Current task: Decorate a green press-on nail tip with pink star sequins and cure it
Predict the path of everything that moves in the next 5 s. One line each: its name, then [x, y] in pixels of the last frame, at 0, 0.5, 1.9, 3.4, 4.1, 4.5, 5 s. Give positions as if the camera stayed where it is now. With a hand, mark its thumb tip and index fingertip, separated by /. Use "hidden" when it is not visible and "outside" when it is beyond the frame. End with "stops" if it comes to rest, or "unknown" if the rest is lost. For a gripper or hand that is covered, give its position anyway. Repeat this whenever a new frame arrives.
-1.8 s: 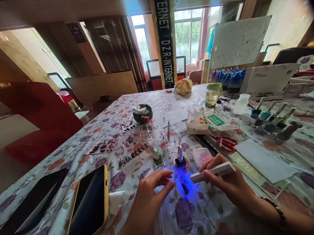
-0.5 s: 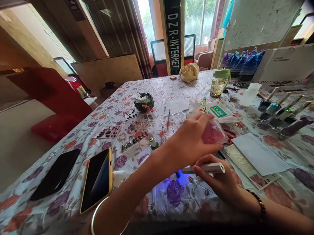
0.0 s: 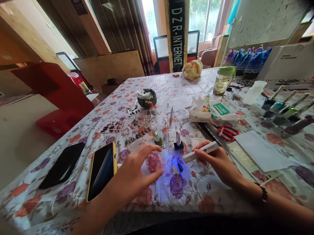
white UV lamp pen: [201, 151] [204, 143] [198, 149] [190, 153] [193, 152] stops
clear box of pink star sequins: [154, 162] [163, 168] [166, 166] [172, 157] [177, 162] [180, 162] [177, 163]
left hand: [161, 168]/[163, 152] [169, 173]/[170, 158] [170, 171]/[160, 153] [173, 167]/[169, 141] [175, 175]/[174, 151] [178, 174]/[174, 154] [176, 174]/[175, 156]
right hand: [197, 151]/[196, 151] [202, 139]/[201, 138] [188, 161]/[192, 144] [178, 170]/[179, 161] [180, 173]/[183, 161] [181, 173]/[185, 164] [179, 173]/[183, 165]

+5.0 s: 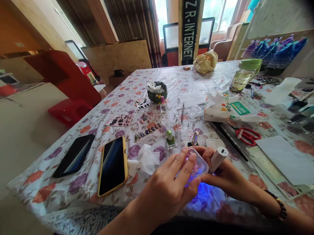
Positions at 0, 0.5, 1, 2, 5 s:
white UV lamp pen: [217, 159] [214, 168] [218, 161] [217, 154] hidden
clear box of pink star sequins: [195, 166] [195, 168] [189, 168] [177, 180] [179, 180]
left hand: [199, 181]/[197, 160] [189, 173]/[196, 156] [171, 142]/[176, 128] [179, 183]/[174, 161] [174, 174]/[179, 172]
right hand: [199, 179]/[205, 170] [197, 187]/[202, 177] [198, 182]/[211, 172] [209, 160]/[210, 153] unknown

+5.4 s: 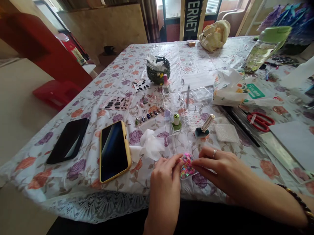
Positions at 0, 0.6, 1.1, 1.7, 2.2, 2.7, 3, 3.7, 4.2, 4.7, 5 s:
single star sequin: hidden hidden hidden hidden hidden [185, 158] [185, 157] [187, 158] [192, 158] stops
left hand: [180, 162]/[184, 155] [181, 166]/[184, 155] [180, 168]/[184, 158] [180, 168]/[183, 159] [180, 169]/[182, 158] [180, 165]/[185, 160] [180, 163]/[185, 160] [183, 161]/[187, 162] [191, 161]/[194, 161] [187, 159]/[190, 155] [186, 160]/[188, 153]
right hand: [199, 168]/[193, 169] [192, 167]/[192, 168] [191, 162]/[187, 163] [189, 161]/[190, 166] [188, 159]/[185, 163] [189, 161]/[184, 163] [192, 158]/[187, 161] [194, 159]/[191, 160] [194, 159]/[194, 162] stops

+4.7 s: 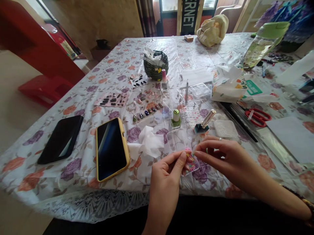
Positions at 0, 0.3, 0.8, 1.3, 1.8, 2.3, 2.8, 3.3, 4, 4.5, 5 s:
green press-on nail tip: hidden hidden [205, 151] [205, 151] [205, 151] [205, 151] [210, 150] [209, 150] [211, 151] [213, 151] [213, 151]
single star sequin: [193, 153] [194, 153] [214, 143] [213, 144] [211, 145] [210, 145] [210, 146] [209, 147] [214, 148] stops
left hand: [188, 155]/[190, 151] [186, 156]/[188, 150] [186, 161]/[190, 163] [188, 163]/[190, 163] [195, 166]/[196, 159] [204, 163]/[203, 156] [207, 157]/[207, 151] [208, 156]/[207, 153] [206, 157]/[207, 152] stops
right hand: [195, 155]/[194, 159] [196, 155]/[194, 159] [215, 145]/[214, 149] [214, 145]/[214, 151] [212, 146]/[214, 150] [213, 145]/[214, 149] [217, 142]/[218, 146] [214, 146]/[210, 148] [216, 144]/[215, 148] [215, 146]/[217, 150] [215, 147]/[216, 150]

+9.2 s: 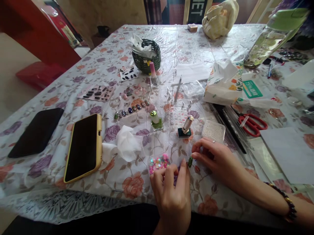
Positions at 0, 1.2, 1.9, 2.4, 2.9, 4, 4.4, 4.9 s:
clear box of white beads: [214, 131] [214, 131] [210, 136] [208, 143] [207, 141] [204, 138] stops
left hand: [185, 168]/[187, 162] [185, 167]/[187, 169] [185, 166]/[185, 165] [187, 164]/[186, 165] [182, 176]/[182, 169] [160, 170]/[165, 170] [158, 167]/[164, 165] [159, 168]/[166, 163]
right hand: [192, 154]/[195, 157] [216, 129]/[213, 131] [208, 146]/[203, 126] [207, 153]/[198, 133] [203, 150]/[196, 130] [200, 147]/[196, 128] [200, 147]/[197, 127] [200, 146]/[198, 126]

